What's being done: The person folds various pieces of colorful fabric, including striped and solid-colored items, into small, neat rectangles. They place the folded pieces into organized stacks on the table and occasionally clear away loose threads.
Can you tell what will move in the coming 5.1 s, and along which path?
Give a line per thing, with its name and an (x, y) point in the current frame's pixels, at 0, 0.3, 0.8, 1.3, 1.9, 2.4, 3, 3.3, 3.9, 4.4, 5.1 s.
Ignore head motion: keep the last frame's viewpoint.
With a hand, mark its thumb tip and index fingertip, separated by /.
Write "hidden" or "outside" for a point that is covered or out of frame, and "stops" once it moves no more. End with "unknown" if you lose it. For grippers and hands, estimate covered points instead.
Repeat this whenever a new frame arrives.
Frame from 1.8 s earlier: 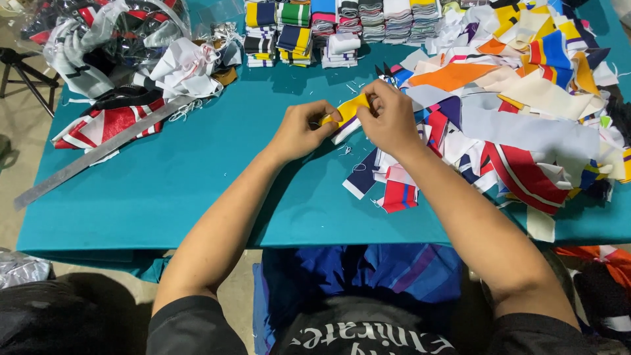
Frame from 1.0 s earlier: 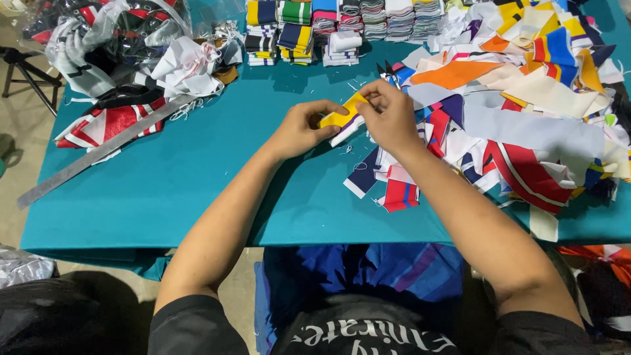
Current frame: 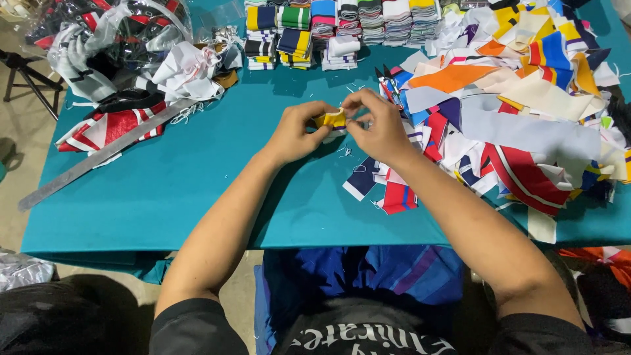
yellow, purple and white striped fabric piece: (333, 122) (336, 121) (338, 120) (338, 119) (336, 113) (334, 116) (345, 114) (335, 117) (336, 119) (334, 115) (339, 113)
left hand: (330, 123)/(338, 117) (334, 125)/(339, 116) (335, 125)/(336, 118) (335, 124)/(336, 116) (331, 108)/(334, 106) (335, 110)/(336, 112) (330, 104)/(327, 110) (340, 118)/(343, 98) (329, 122)/(332, 115) (332, 115)/(334, 111) (339, 117)/(321, 101)
right hand: (352, 120)/(343, 107) (352, 118)/(346, 120) (350, 120)/(344, 117) (344, 127)/(342, 116) (338, 126)/(336, 116) (338, 120)/(333, 120) (346, 111)/(351, 112) (341, 114)/(343, 114) (341, 118)/(340, 119) (339, 116)/(335, 113) (346, 110)/(339, 111)

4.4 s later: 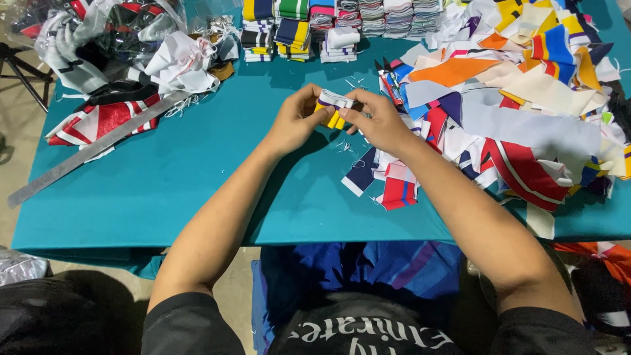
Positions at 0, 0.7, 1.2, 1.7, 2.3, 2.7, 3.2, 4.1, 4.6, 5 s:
yellow, purple and white striped fabric piece: (333, 108) (339, 106) (341, 102) (333, 101) (334, 102) (339, 107) (348, 121) (333, 123) (337, 121) (341, 122)
left hand: (331, 109)/(334, 104) (338, 111)/(319, 94) (325, 98)/(320, 98) (314, 89)/(315, 93) (316, 96)/(317, 94) (324, 101)/(324, 99) (339, 127)/(349, 117) (335, 105)/(341, 115) (332, 112)/(338, 108) (339, 120)/(338, 115)
right hand: (338, 110)/(334, 107) (345, 104)/(338, 105) (357, 101)/(354, 99) (354, 100)/(353, 95) (354, 99)/(352, 97) (354, 94)/(352, 95) (359, 97)/(358, 97) (334, 118)/(334, 114) (345, 112)/(337, 102) (347, 117)/(341, 109)

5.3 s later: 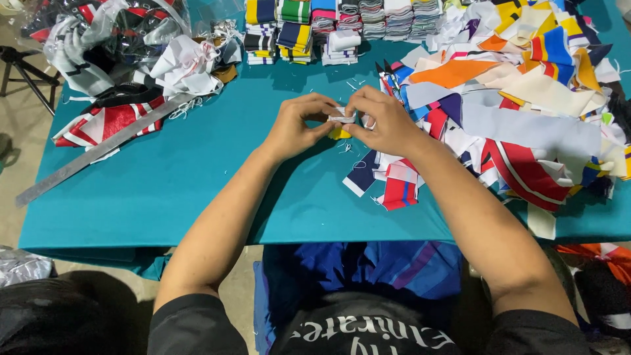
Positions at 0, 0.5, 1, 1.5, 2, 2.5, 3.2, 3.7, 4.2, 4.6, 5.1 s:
yellow, purple and white striped fabric piece: (340, 124) (343, 128) (338, 116) (337, 108) (333, 110) (337, 107) (349, 102) (352, 30) (343, 36) (334, 46) (345, 43)
left hand: (340, 123)/(340, 116) (340, 122)/(337, 119) (341, 117)/(340, 98) (336, 106)/(336, 109) (338, 104)/(336, 116) (336, 103)/(340, 110) (338, 109)/(337, 110) (341, 120)/(338, 126) stops
right hand: (348, 125)/(346, 118) (347, 125)/(343, 117) (342, 125)/(340, 121) (339, 125)/(336, 116) (336, 122)/(335, 113) (349, 105)/(344, 106) (361, 104)/(358, 100) (362, 28)/(356, 35) (350, 29)/(357, 26) (339, 48)/(340, 39) (396, 92)/(402, 84)

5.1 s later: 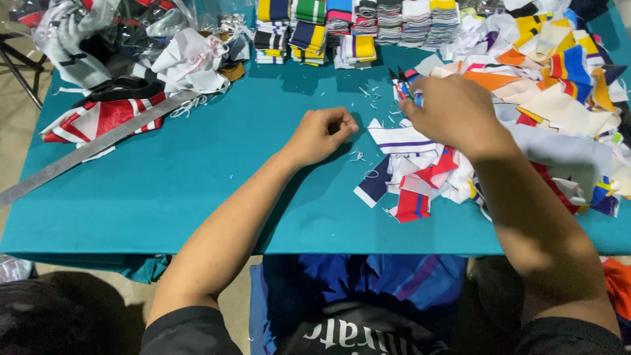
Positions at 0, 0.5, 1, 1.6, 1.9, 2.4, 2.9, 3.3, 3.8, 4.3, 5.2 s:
long orange and cream fabric strip: (490, 80) (490, 80) (481, 89) (473, 88) (477, 89) (464, 74) (393, 105) (395, 121) (375, 108) (325, 95) (322, 98)
white fabric piece with purple stripes: (402, 140) (402, 140) (402, 140) (402, 140) (402, 140) (402, 140) (402, 140) (402, 140) (399, 136) (397, 131) (414, 131)
left hand: (351, 127)/(353, 133) (351, 126)/(352, 133) (408, 90)/(414, 84) (438, 74)/(440, 64) (437, 96)/(445, 91) (410, 65)/(391, 89) (337, 110)/(324, 131) (358, 142)/(361, 127) (345, 119)/(349, 115) (299, 88)/(293, 103) (304, 109)/(302, 97)
right hand: (412, 102)/(417, 93) (438, 112)/(439, 94) (431, 106)/(428, 111) (495, 75)/(494, 70) (504, 73)/(502, 68) (498, 71)/(498, 65) (432, 97)/(436, 79) (399, 116)/(394, 112) (376, 142)/(379, 126) (386, 131)/(394, 115) (394, 127)/(389, 118)

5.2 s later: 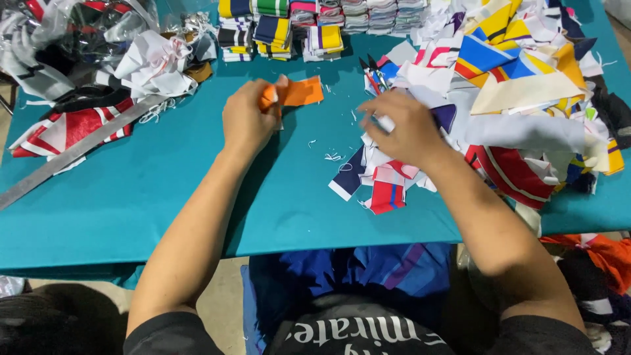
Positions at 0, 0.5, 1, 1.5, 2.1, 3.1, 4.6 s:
long orange and cream fabric strip: (288, 95) (225, 100) (234, 111) stops
navy fabric piece with white edge: (348, 175) (348, 175) (341, 174) (345, 138) hidden hidden hidden
bunch of loose white threads: (333, 156) (333, 156) (333, 156) (333, 156) (336, 113) (317, 86) (308, 80)
left hand: (276, 106)/(272, 94) (227, 82)/(223, 73) (298, 119)/(310, 100) (319, 134)/(321, 131) (363, 155)/(368, 142) (354, 156)/(362, 125) (334, 125)/(323, 90)
right hand: (364, 119)/(358, 110) (387, 132)/(386, 134) (343, 162)/(328, 164) (357, 135)/(351, 134) (380, 158)/(384, 166) (385, 162)/(392, 168) (382, 161)/(392, 169)

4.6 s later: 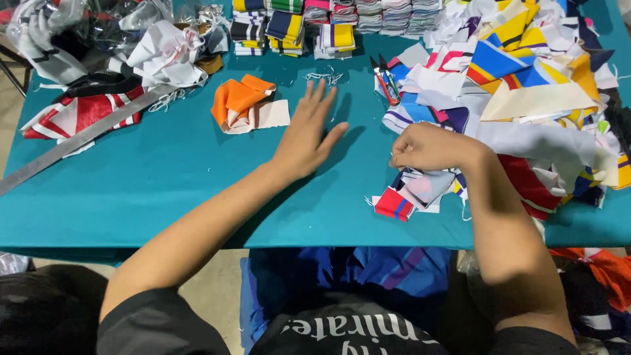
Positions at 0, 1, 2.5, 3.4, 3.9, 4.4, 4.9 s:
long orange and cream fabric strip: (246, 104) (246, 104) (261, 101) (193, 144) stops
bunch of loose white threads: (322, 77) (323, 80) (323, 80) (323, 80) (327, 81) (307, 80) (329, 98)
left hand: (347, 124)/(337, 88) (251, 190)/(259, 176) (267, 118)/(264, 100) (273, 84)/(272, 81) (321, 89)/(328, 100) (288, 77)/(298, 83) (319, 99)/(319, 87)
right hand: (393, 162)/(402, 171) (316, 129)/(301, 119) (322, 183)/(306, 175) (307, 118)/(296, 106) (340, 93)/(328, 67) (327, 96)/(312, 75) (349, 102)/(335, 97)

